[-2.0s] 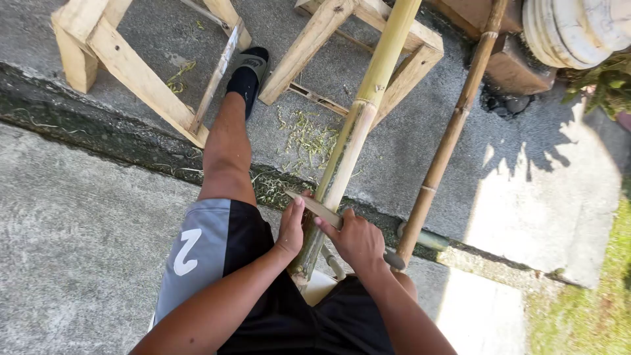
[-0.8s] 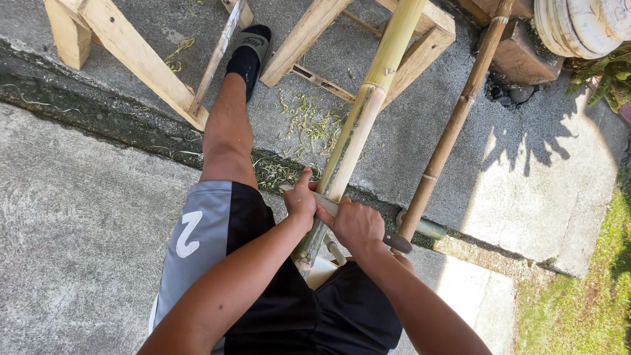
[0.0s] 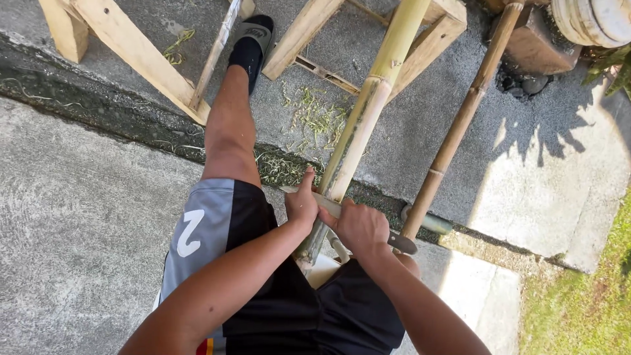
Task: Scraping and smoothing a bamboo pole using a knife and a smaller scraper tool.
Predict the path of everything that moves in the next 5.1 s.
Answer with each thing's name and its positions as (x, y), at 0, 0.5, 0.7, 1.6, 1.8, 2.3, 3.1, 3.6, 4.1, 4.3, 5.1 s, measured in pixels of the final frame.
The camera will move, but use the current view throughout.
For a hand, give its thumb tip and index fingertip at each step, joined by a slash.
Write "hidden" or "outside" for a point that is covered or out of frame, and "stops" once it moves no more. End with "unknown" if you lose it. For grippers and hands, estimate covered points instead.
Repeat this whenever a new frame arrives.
knife with dark handle: (347, 215) (356, 201) (349, 209) (354, 203) (362, 189) (366, 187) (375, 167) (384, 139) (384, 133) (390, 127) (388, 135)
left hand: (311, 170)/(317, 195) (319, 152)/(323, 181) (313, 163)/(319, 191) (316, 157)/(323, 180) (328, 142)/(329, 171) (329, 136)/(330, 165) (337, 113)/(339, 147) (345, 88)/(347, 126) (347, 83)/(349, 117) (350, 74)/(351, 113) (350, 75)/(351, 112)
right hand: (319, 211)/(351, 219) (326, 189)/(358, 197) (321, 202)/(352, 209) (325, 199)/(356, 211) (333, 183)/(363, 194) (335, 179)/(365, 190) (340, 160)/(370, 179) (351, 129)/(384, 147) (354, 122)/(387, 146) (355, 122)/(388, 148) (358, 114)/(389, 134)

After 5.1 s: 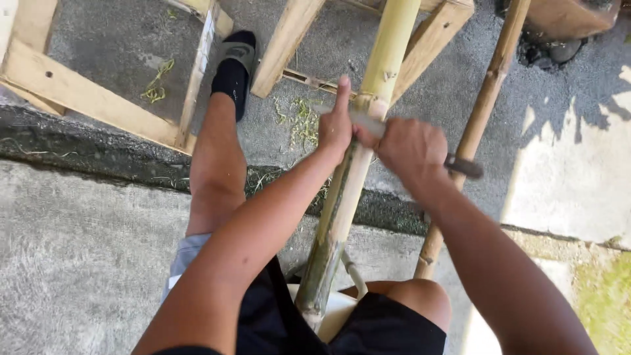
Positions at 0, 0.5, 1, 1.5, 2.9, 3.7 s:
knife with dark handle: (396, 135) (413, 159) (371, 256) (387, 199) (409, 131) (378, 228)
thick green-yellow bamboo pole: (357, 150) (376, 154) (415, 201) (404, 201) (405, 189) (398, 190)
left hand: (344, 72)/(353, 112) (380, 141)/(354, 128) (370, 180)/(360, 134) (358, 213)/(330, 182) (362, 209)/(330, 179) (366, 205)/(332, 177)
right hand: (358, 119)/(397, 134) (417, 136)/(395, 173) (375, 234)/(363, 243) (382, 192)/(377, 206) (385, 123)/(400, 146) (397, 204)/(368, 232)

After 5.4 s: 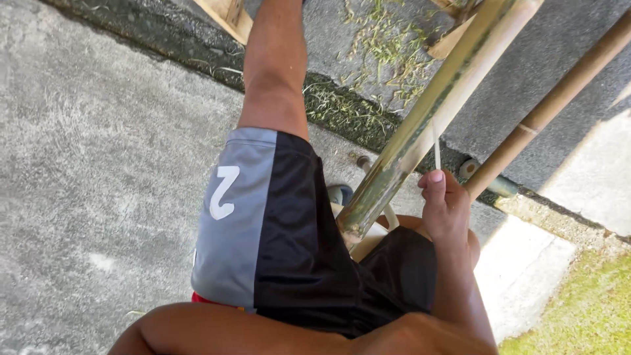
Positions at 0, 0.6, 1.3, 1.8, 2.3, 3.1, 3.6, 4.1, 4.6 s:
knife with dark handle: (438, 170) (416, 190) (416, 198) (427, 207) (428, 205) (450, 152) (462, 124) (490, 73) (486, 75)
right hand: (440, 170)/(422, 188) (396, 184)/(419, 206) (387, 193)/(421, 212) (381, 199)/(424, 209) (380, 196)/(422, 213) (400, 139)/(443, 168) (414, 108)/(459, 135) (435, 59)/(478, 92) (437, 54)/(476, 94)

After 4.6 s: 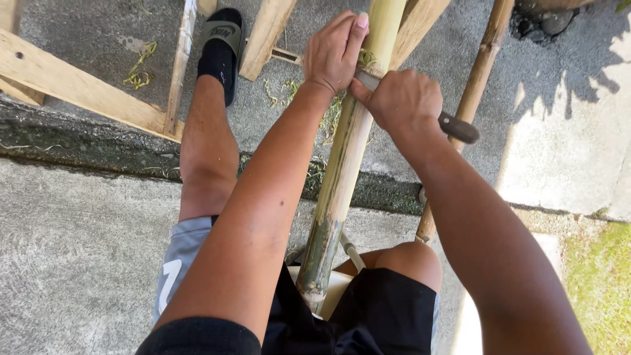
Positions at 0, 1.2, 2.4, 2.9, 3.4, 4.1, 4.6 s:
knife with dark handle: (396, 94) (384, 201) (387, 201) (386, 186) (385, 195) (390, 170) (387, 169)
left hand: (361, 14)/(362, 32) (341, 153)/(341, 141) (349, 153)/(343, 134) (350, 130)/(343, 113) (343, 136)/(335, 122) (350, 108)/(342, 94) (349, 109)/(338, 92)
right hand: (347, 85)/(395, 111) (337, 200)/(379, 204) (341, 204)/(383, 209) (342, 183)/(382, 192) (340, 190)/(384, 198) (342, 166)/(385, 177) (343, 165)/(385, 176)

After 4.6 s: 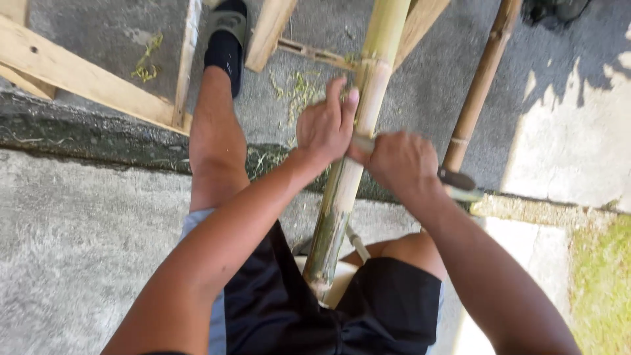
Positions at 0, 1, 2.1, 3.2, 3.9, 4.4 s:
knife with dark handle: (389, 154) (391, 151) (395, 160) (396, 116) (406, 87) (408, 115)
left hand: (352, 95)/(342, 79) (355, 95)/(341, 77) (355, 95)/(341, 78) (361, 50)/(345, 33) (375, 23)/(354, 3) (381, 38)/(364, 3)
right hand: (346, 149)/(388, 162) (346, 145)/(389, 161) (346, 153)/(394, 164) (351, 111)/(399, 128) (359, 86)/(409, 109) (361, 103)/(401, 129)

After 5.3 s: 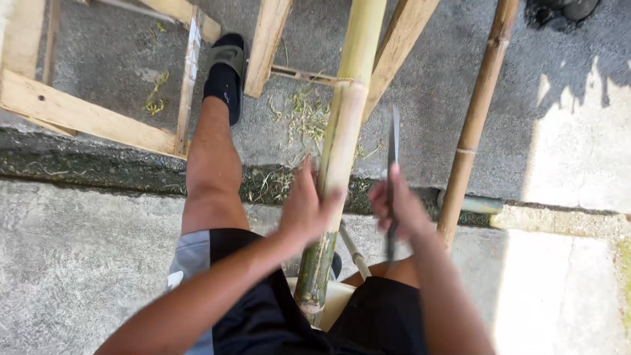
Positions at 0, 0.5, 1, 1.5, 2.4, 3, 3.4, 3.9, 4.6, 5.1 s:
knife with dark handle: (392, 185) (386, 224) (356, 218) (368, 174) (380, 154) (384, 139) (392, 102) (395, 121) (376, 161) (359, 230)
thick green-yellow bamboo pole: (341, 146) (337, 148) (344, 137) (345, 133) (355, 132) (353, 128) (353, 127) (353, 127) (350, 130) (337, 136)
left hand: (336, 183)/(307, 153) (340, 250)/(313, 215) (342, 261)/(326, 222) (344, 261)/(323, 218) (347, 262)/(328, 218) (348, 260)/(327, 215) (350, 259)/(330, 215) (349, 260)/(330, 215) (349, 259)/(330, 217) (319, 232)/(312, 235)
right hand: (390, 167)/(376, 198) (378, 214)/(364, 229) (325, 224)/(361, 219) (331, 183)/(373, 185) (343, 164)/(388, 163) (347, 149)/(389, 141) (353, 118)/(396, 122) (359, 130)/(407, 125) (354, 165)/(386, 168) (324, 233)/(365, 225)

